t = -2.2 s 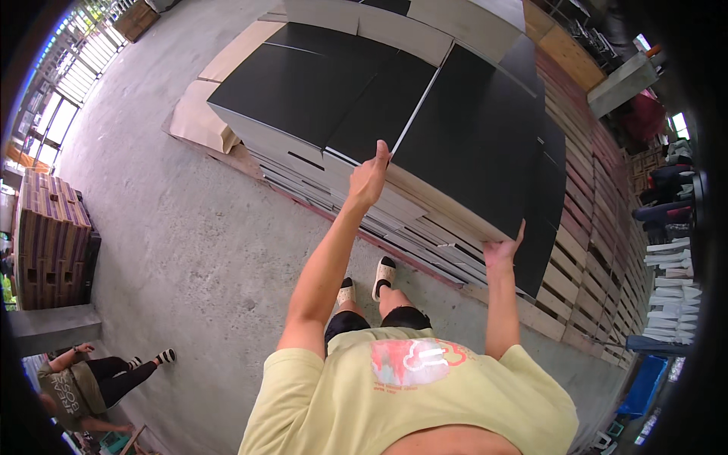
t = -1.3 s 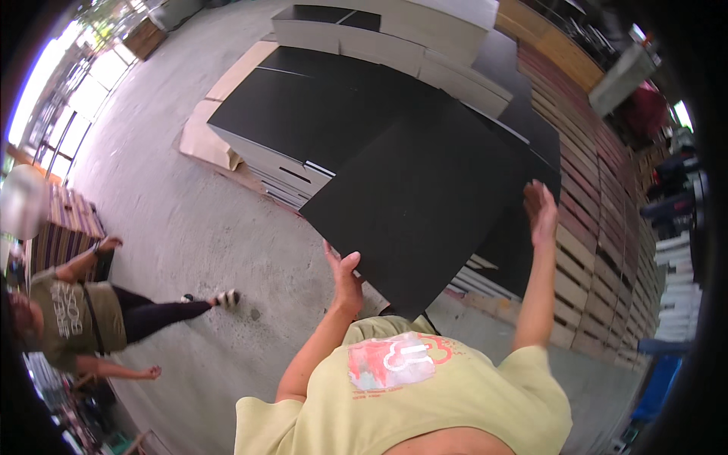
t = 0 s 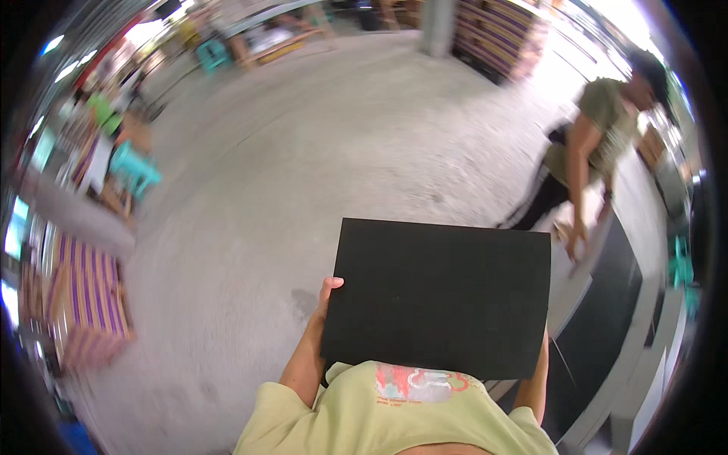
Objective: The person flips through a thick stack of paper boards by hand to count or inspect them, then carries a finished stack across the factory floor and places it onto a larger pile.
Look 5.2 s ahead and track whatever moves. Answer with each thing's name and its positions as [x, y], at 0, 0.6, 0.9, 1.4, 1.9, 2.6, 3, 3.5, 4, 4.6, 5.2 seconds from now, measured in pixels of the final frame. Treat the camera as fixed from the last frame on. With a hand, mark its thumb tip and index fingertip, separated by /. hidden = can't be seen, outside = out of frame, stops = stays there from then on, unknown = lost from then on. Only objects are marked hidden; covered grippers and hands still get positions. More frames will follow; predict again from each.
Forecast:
thick stack of black paper boards: [438, 298] [189, 349] [142, 380] [115, 401] [90, 400] [77, 408] [71, 409] [69, 415] hidden hidden hidden
left hand: [336, 280]/[359, 277] [169, 402]/[176, 389] [151, 434]/[154, 423] [131, 441]/[135, 436] [95, 429]/[99, 425] [81, 430]/[84, 426] [75, 427]/[77, 425] unknown
right hand: [527, 306]/[517, 300] [213, 285]/[219, 285] [132, 323]/[139, 326] [98, 365]/[103, 367] [81, 374]/[85, 376] [69, 385]/[72, 386] [64, 388]/[66, 390] [63, 395]/[65, 397] [56, 397]/[59, 399] [57, 396]/[59, 398] unknown

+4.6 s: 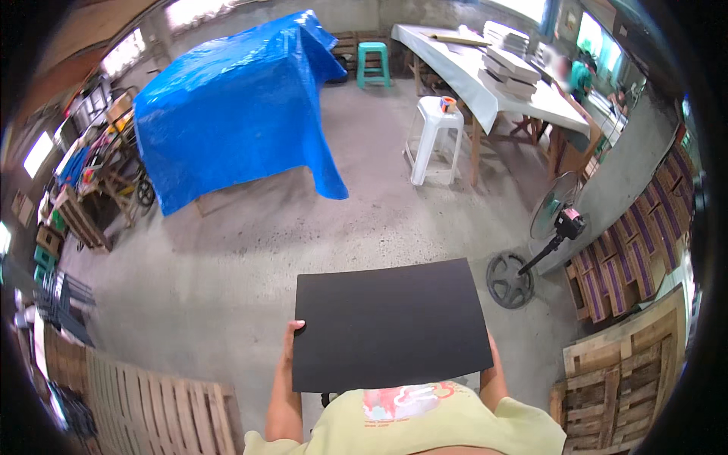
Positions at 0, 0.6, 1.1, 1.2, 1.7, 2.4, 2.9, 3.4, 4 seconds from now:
thick stack of black paper boards: [390, 325] [387, 138] [382, 81] [385, 78] [409, 57] [447, 51] [457, 55] stops
left hand: [298, 324]/[313, 325] [327, 135]/[337, 142] [345, 74]/[353, 81] [350, 69]/[357, 76] [387, 45]/[390, 52] [439, 39]/[441, 44] [448, 44]/[450, 49] stops
right hand: [481, 319]/[466, 319] [449, 139]/[440, 142] [427, 85]/[422, 89] [427, 82]/[423, 86] [440, 67]/[436, 70] [458, 61]/[457, 65] [468, 62]/[466, 66] [468, 69]/[468, 75] [473, 56]/[473, 62]

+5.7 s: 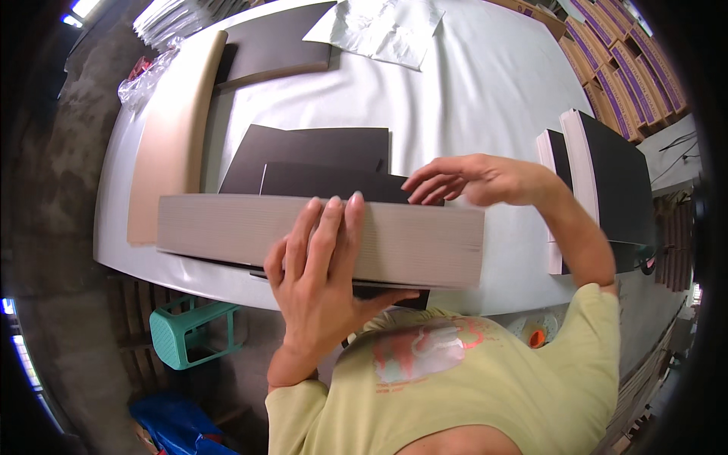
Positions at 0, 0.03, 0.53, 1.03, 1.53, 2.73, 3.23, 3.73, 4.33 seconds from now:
thick stack of black paper boards: [324, 239] [326, 242] [325, 271] [323, 268] [337, 239] [340, 240] stops
left hand: [407, 289]/[352, 206] [408, 290]/[352, 210] [393, 322]/[355, 247] [390, 326]/[357, 256] [384, 324]/[358, 260] [368, 326]/[356, 263] [373, 326]/[359, 265] stops
right hand: [472, 211]/[412, 191] [457, 217]/[407, 190] [455, 253]/[415, 197] [451, 231]/[414, 186] [472, 260]/[418, 157] [480, 266]/[424, 171] [464, 262]/[433, 173] [476, 254]/[422, 179] [476, 276]/[432, 179]

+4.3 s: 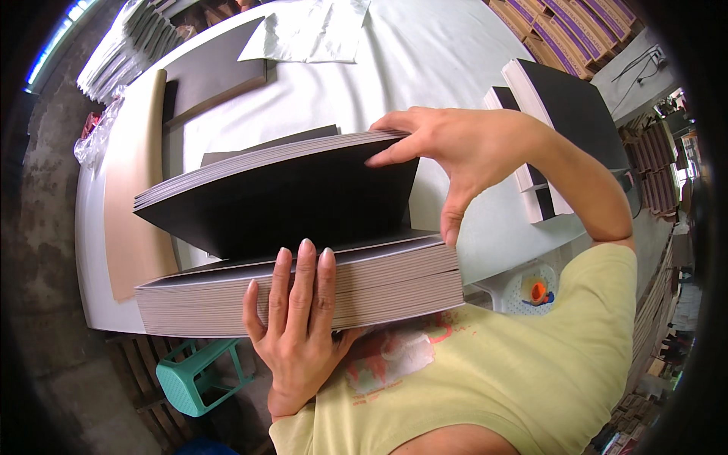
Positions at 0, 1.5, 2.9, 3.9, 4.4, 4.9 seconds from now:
left hand: [361, 313]/[324, 255] [356, 318]/[338, 263] [362, 316]/[334, 263] [358, 313]/[345, 266] stops
right hand: [450, 238]/[380, 154] [438, 195]/[375, 171] [447, 251]/[384, 167] [445, 247]/[382, 168] [436, 191]/[382, 183] [446, 252]/[380, 176]

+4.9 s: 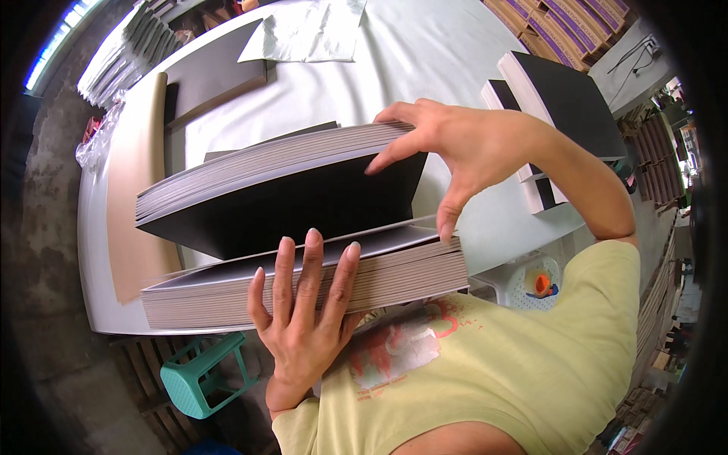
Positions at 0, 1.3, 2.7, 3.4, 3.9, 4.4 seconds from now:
right hand: [447, 235]/[380, 162] [434, 192]/[375, 169] [451, 217]/[416, 187] [435, 190]/[423, 206] [444, 234]/[416, 206] [427, 197]/[395, 201]

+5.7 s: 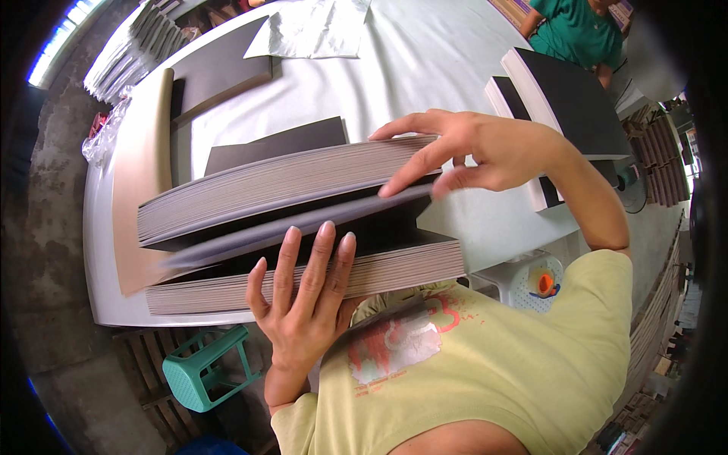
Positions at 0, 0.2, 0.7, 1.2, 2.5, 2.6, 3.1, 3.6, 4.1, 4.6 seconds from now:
right hand: [443, 223]/[401, 190] [438, 218]/[403, 185] [434, 205]/[393, 183] [446, 238]/[411, 190] [449, 251]/[413, 207] [455, 256]/[413, 203] [449, 201]/[422, 213] [454, 230]/[422, 202] [453, 199]/[419, 199] [450, 255]/[414, 208]

